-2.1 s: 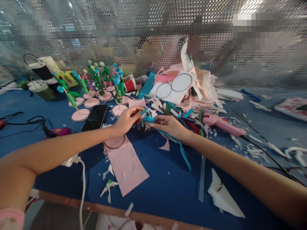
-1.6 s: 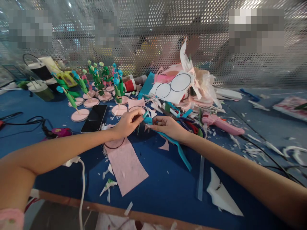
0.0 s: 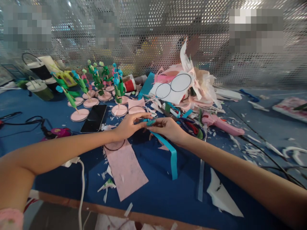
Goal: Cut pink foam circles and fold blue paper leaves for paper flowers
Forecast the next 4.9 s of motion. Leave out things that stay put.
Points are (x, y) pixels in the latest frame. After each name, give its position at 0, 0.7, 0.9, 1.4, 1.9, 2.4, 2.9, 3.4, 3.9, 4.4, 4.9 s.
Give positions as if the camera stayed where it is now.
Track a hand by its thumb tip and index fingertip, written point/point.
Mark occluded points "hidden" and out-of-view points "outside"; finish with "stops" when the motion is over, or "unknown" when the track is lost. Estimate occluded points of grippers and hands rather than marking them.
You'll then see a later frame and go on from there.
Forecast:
long blue paper strip: (164, 141) (163, 144) (163, 144) (157, 154) (156, 156) (161, 156) (159, 159) (167, 151) (166, 147) stops
left hand: (150, 123)/(153, 117) (150, 119)/(147, 121) (148, 117)/(143, 120) (153, 125)/(146, 122) (146, 120)/(139, 126) (147, 121)/(138, 128) (153, 124)/(141, 130) (146, 118)/(138, 126) (152, 132)/(156, 125) (150, 121)/(148, 119) (151, 120)/(146, 119)
right hand: (145, 130)/(145, 129) (144, 129)/(149, 134) (143, 131)/(150, 135) (142, 135)/(146, 135) (142, 135)/(151, 134) (143, 134)/(150, 133) (144, 136)/(146, 133) (142, 135)/(149, 135) stops

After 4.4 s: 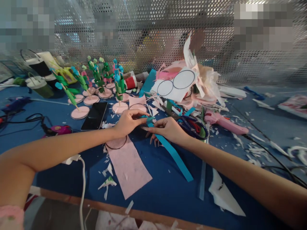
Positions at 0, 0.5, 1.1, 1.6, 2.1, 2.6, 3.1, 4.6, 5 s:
long blue paper strip: (168, 146) (168, 145) (169, 145) (168, 146) (169, 144) (173, 153) (172, 156) (173, 154) (168, 147)
left hand: (151, 119)/(150, 117) (152, 118)/(148, 117) (153, 120)/(147, 119) (151, 116)/(146, 115) (147, 113)/(139, 120) (149, 122)/(144, 127) (153, 120)/(143, 126) (153, 125)/(148, 130) (152, 118)/(148, 121)
right hand: (143, 133)/(150, 136) (144, 132)/(149, 136) (143, 134)/(152, 137) (144, 130)/(152, 134) (145, 126)/(152, 128) (146, 128)/(149, 128) (146, 126)/(151, 128) (145, 133)/(151, 116) (144, 129)/(155, 130)

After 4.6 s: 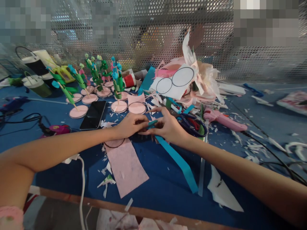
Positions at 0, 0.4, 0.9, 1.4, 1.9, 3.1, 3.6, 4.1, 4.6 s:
long blue paper strip: (172, 152) (167, 145) (168, 145) (170, 142) (169, 146) (175, 155) (176, 157) (174, 154) (174, 154)
left hand: (152, 123)/(147, 128) (150, 116)/(147, 120) (151, 118)/(149, 119) (151, 117)/(145, 119) (155, 123)/(146, 119) (155, 120)/(144, 127) (154, 119)/(144, 126) (154, 119)/(145, 126) (148, 118)/(145, 128)
right hand: (143, 131)/(150, 115) (143, 128)/(154, 128) (144, 130)/(152, 128) (145, 124)/(154, 128) (141, 130)/(150, 129) (145, 120)/(152, 126) (146, 118)/(153, 125) (146, 117)/(153, 126) (145, 122)/(156, 128)

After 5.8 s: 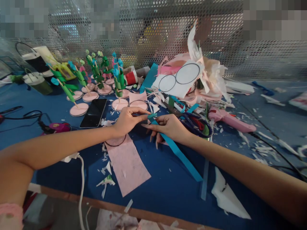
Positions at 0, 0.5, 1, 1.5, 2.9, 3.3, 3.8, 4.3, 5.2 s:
long blue paper strip: (174, 148) (170, 142) (172, 141) (171, 157) (174, 155) (178, 157) (177, 161) (173, 162) (168, 145)
left hand: (152, 115)/(151, 116) (148, 113)/(146, 115) (150, 111)/(141, 118) (149, 119)/(141, 126) (150, 121)/(145, 129) (153, 122)/(145, 128) (155, 121)/(145, 129) (157, 122)/(143, 127) (152, 119)/(153, 117)
right hand: (144, 128)/(152, 132) (147, 121)/(149, 130) (148, 122)/(151, 124) (145, 126)/(152, 125) (153, 123)/(155, 118) (150, 122)/(156, 117) (150, 120)/(159, 129) (144, 130)/(151, 130) (142, 131)/(149, 133)

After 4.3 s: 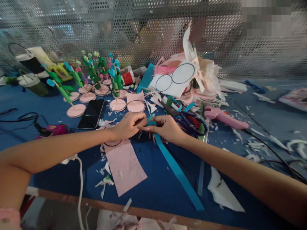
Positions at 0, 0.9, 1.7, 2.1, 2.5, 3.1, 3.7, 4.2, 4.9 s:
long blue paper strip: (170, 160) (165, 144) (168, 148) (168, 147) (165, 138) (165, 139) (166, 136) (167, 137) (166, 134)
left hand: (154, 121)/(141, 127) (149, 118)/(150, 116) (147, 113)/(142, 116) (142, 112)/(137, 118) (142, 111)/(138, 117) (149, 114)/(141, 117) (146, 111)/(140, 116) (146, 112)/(141, 115) (148, 111)/(140, 114)
right hand: (141, 130)/(149, 130) (139, 131)/(146, 132) (145, 121)/(146, 128) (145, 121)/(146, 129) (144, 123)/(145, 130) (143, 123)/(145, 130) (144, 121)/(145, 129) (145, 121)/(145, 129) (148, 119)/(148, 125)

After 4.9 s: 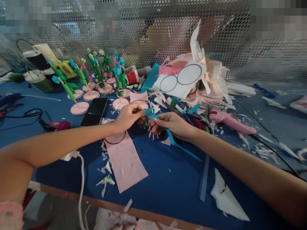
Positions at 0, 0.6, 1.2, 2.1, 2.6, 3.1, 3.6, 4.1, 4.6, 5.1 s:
long blue paper strip: (170, 135) (173, 133) (169, 131) (172, 135) (162, 133) (156, 145) (165, 141) (140, 119) (132, 106) (140, 100)
left hand: (152, 111)/(144, 114) (145, 104)/(146, 107) (150, 109)/(148, 108) (148, 109)/(145, 115) (148, 105)/(141, 115) (151, 111)/(141, 120) (151, 113)/(143, 123) (154, 115)/(148, 118) (153, 112)/(146, 115) (152, 110)/(146, 113)
right hand: (152, 120)/(151, 126) (155, 115)/(153, 123) (154, 117)/(151, 123) (155, 117)/(152, 121) (154, 112)/(155, 112) (148, 124)/(151, 121) (146, 129)/(152, 126) (147, 126)/(154, 126) (147, 124)/(152, 126) (147, 123)/(152, 124)

